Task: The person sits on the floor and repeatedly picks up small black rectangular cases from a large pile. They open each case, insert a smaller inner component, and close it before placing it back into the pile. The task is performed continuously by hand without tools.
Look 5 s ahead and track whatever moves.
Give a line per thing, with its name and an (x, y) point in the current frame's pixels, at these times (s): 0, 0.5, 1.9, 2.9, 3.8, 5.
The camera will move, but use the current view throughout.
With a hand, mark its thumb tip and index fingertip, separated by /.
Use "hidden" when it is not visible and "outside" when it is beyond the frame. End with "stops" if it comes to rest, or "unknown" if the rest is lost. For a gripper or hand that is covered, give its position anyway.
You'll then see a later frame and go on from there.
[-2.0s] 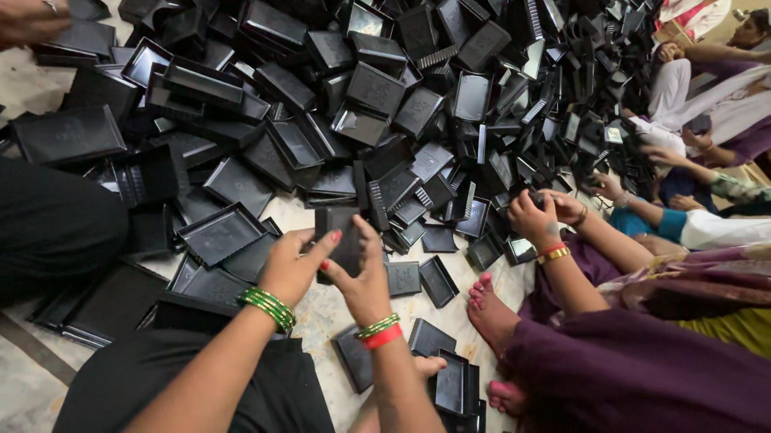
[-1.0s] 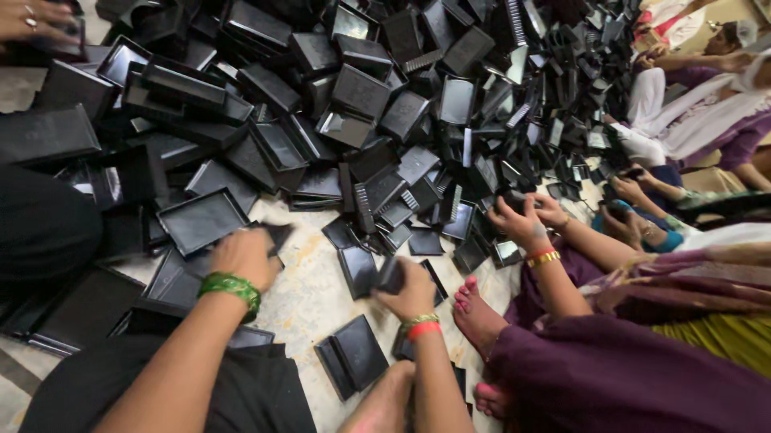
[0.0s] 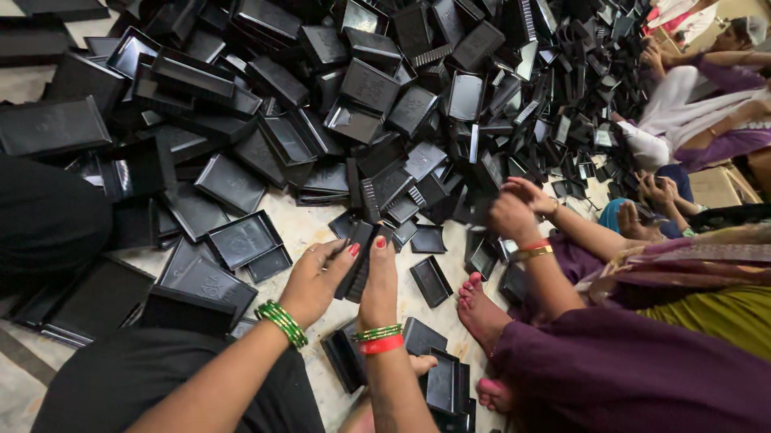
black rectangular case: (359, 259) (364, 261) hidden (331, 379) stops
black ribbed case: hidden hidden (263, 216) (340, 292) (360, 295) (322, 391)
black case with embossed logo: (217, 286) (217, 286) (217, 286) (217, 286) (217, 286) (216, 264)
small black plastic tray: (442, 380) (442, 380) (442, 380) (442, 380) (442, 380) (430, 363)
left hand: (351, 253)/(350, 247) (353, 258)/(353, 245) (279, 218)/(234, 191) (345, 266)/(339, 250) (362, 284)/(345, 269) (239, 270)/(231, 241)
right hand: (382, 220)/(369, 202) (375, 224)/(377, 203) (223, 250)/(271, 191) (368, 284)/(359, 260) (381, 278)/(356, 270) (435, 347)/(452, 338)

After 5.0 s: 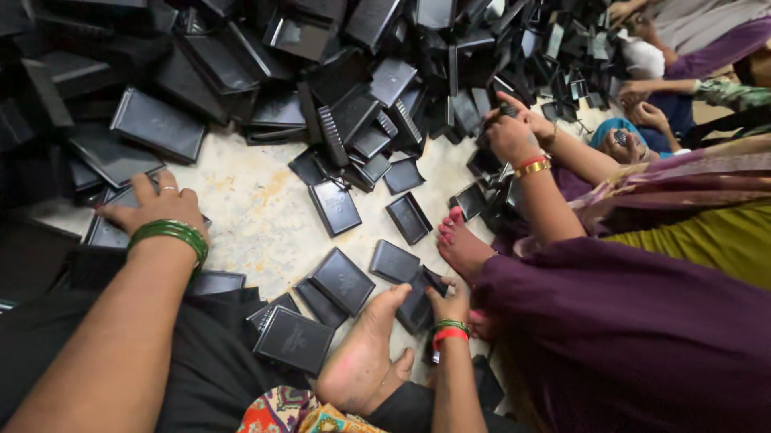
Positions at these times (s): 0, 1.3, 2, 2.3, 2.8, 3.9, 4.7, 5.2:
black case with embossed logo: (169, 214) (307, 195) (309, 209) (312, 212) (310, 320) (305, 345) stops
small black plastic tray: (422, 297) (397, 251) stops
left hand: (202, 220)/(188, 189) (295, 184)/(302, 183) (283, 188)/(322, 200) (314, 197)/(312, 220) (298, 295)/(267, 306) (205, 234)/(192, 215) (228, 247)/(190, 209) (221, 242)/(178, 208)
right hand: (428, 281)/(445, 272) (311, 213)/(323, 195) (298, 220)/(325, 169) (329, 204)/(332, 170) (320, 275)/(333, 272) (460, 304)/(447, 303) (428, 289)/(447, 270) (461, 362)/(481, 342)

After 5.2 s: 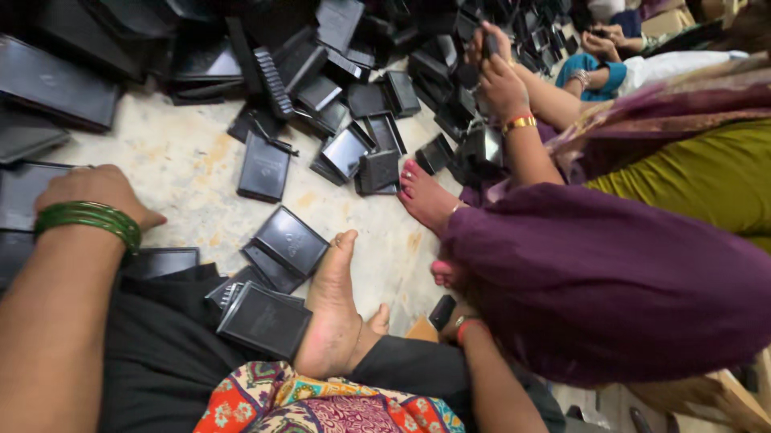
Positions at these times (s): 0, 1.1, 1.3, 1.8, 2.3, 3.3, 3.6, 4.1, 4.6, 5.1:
black rectangular case: hidden (283, 224) (297, 265) (193, 251) (193, 251) (193, 251) (193, 251) hidden hidden hidden
black ribbed case: hidden (144, 155) (131, 119) (117, 95) (100, 87) (133, 90) (135, 83) (219, 127) (216, 139) (323, 275)
left hand: (165, 218)/(107, 184) (159, 179)/(96, 135) (160, 127)/(117, 113) (113, 80)/(119, 90) (84, 74)/(106, 87) (139, 83)/(143, 71) (129, 52)/(176, 86) (210, 97)/(240, 106) (203, 103)/(227, 108) (315, 190)/(282, 203)
right hand: (436, 313)/(454, 292) (326, 218)/(316, 211) (336, 248)/(339, 237) (123, 97)/(126, 43) (205, 127)/(220, 94) (236, 79)/(267, 36) (274, 54)/(273, 27) (221, 88)/(216, 61) (221, 108)/(196, 83) (344, 255)/(345, 254)

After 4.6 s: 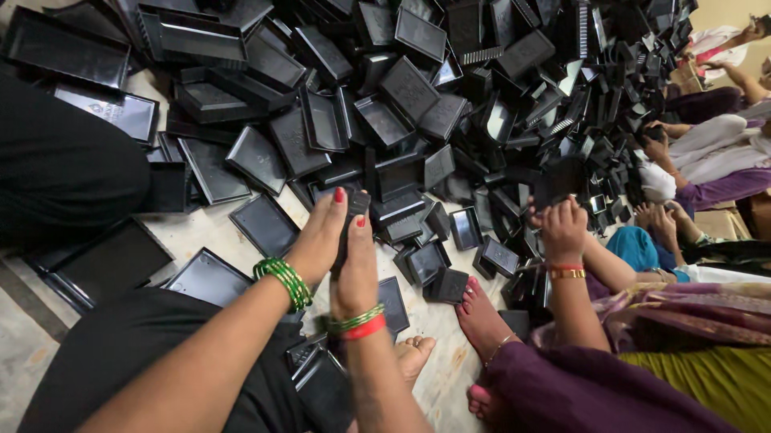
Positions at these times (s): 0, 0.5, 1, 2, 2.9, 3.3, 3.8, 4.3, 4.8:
black ribbed case: (349, 229) (373, 363) (364, 340) (364, 340) (364, 340) (364, 340) (364, 340) hidden hidden
black ribbed case: (265, 226) (265, 226) (263, 215) (363, 223) (368, 231) (360, 235) (359, 244) (370, 351) (377, 340)
black case lid: hidden hidden hidden hidden hidden hidden hidden (320, 251) (332, 228)
left hand: (343, 196)/(350, 199) (391, 283)/(356, 283) (283, 226)/(280, 225) (369, 209)/(351, 196) (359, 214)/(363, 209) (338, 205)/(338, 214) (358, 207)/(343, 218) (348, 285)/(308, 248) (348, 234)/(327, 232)
right hand: (366, 210)/(348, 183) (392, 348)/(390, 347) (377, 219)/(428, 190) (378, 234)/(362, 220) (370, 248)/(382, 218) (371, 252)/(350, 228) (362, 276)/(361, 252) (413, 363)/(412, 336) (376, 230)/(382, 225)

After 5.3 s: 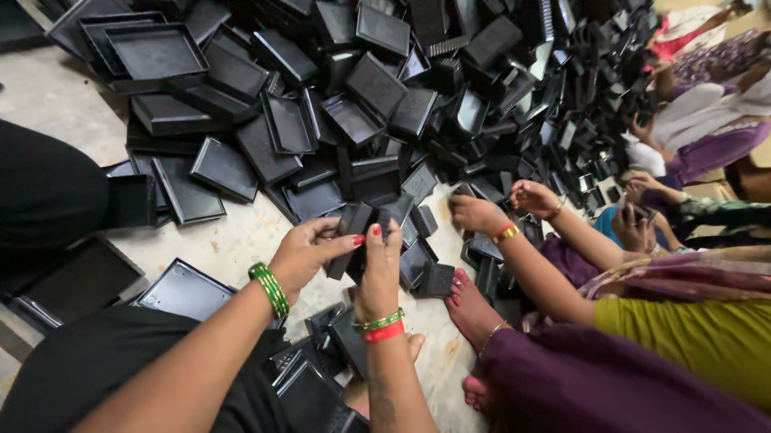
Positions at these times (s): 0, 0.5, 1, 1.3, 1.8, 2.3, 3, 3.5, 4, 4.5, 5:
black case lid: (348, 238) (350, 231) (344, 260) (334, 257) (331, 253) (340, 239) (357, 257) (359, 251) (316, 268) (334, 269) (342, 277)
black ribbed case base: (369, 244) (369, 230) (354, 264) (344, 263) (350, 253) (394, 252) (373, 254) (373, 249) (329, 268) (345, 268) (354, 270)
left hand: (354, 241)/(357, 228) (359, 235)/(346, 215) (344, 213)/(342, 221) (347, 219)/(313, 238) (338, 217)/(317, 226) (353, 236)/(351, 222) (364, 250)/(357, 224) (364, 248)/(361, 224) (327, 202)/(308, 229) (349, 246)/(334, 208) (341, 279)/(342, 222)
right hand: (377, 227)/(378, 211) (381, 233)/(377, 203) (386, 246)/(364, 229) (348, 255)/(356, 234) (357, 253)/(351, 230) (408, 244)/(411, 217) (384, 250)/(386, 224) (386, 245)/(384, 211) (318, 267)/(321, 248) (352, 261)/(361, 222) (353, 290)/(362, 238)

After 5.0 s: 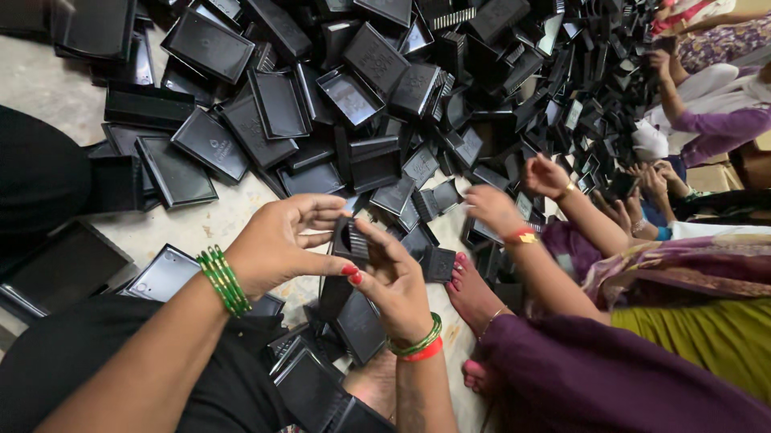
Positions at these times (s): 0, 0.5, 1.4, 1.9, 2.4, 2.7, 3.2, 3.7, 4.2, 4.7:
black case lid: (341, 262) (342, 260) (346, 254) (378, 321) (371, 292) stops
black rectangular case: hidden hidden hidden (376, 160) (377, 172) (372, 200) (375, 209) (339, 226) (388, 335) (386, 342)
left hand: (340, 264)/(340, 204) (340, 273)/(341, 201) (365, 222)/(331, 235) (216, 166)/(215, 112) (250, 184)/(209, 142) (367, 201)/(358, 194) (377, 217)/(374, 207) (350, 188)/(319, 203) (348, 256)/(338, 204) (291, 184)/(293, 181)
right hand: (353, 276)/(362, 222) (346, 282)/(365, 216) (372, 244)/(374, 225) (375, 292)/(370, 283) (377, 175)/(385, 162) (391, 190)/(404, 192) (406, 199)/(404, 171) (359, 220)/(356, 207) (414, 303)/(405, 291) (369, 202)/(405, 178)

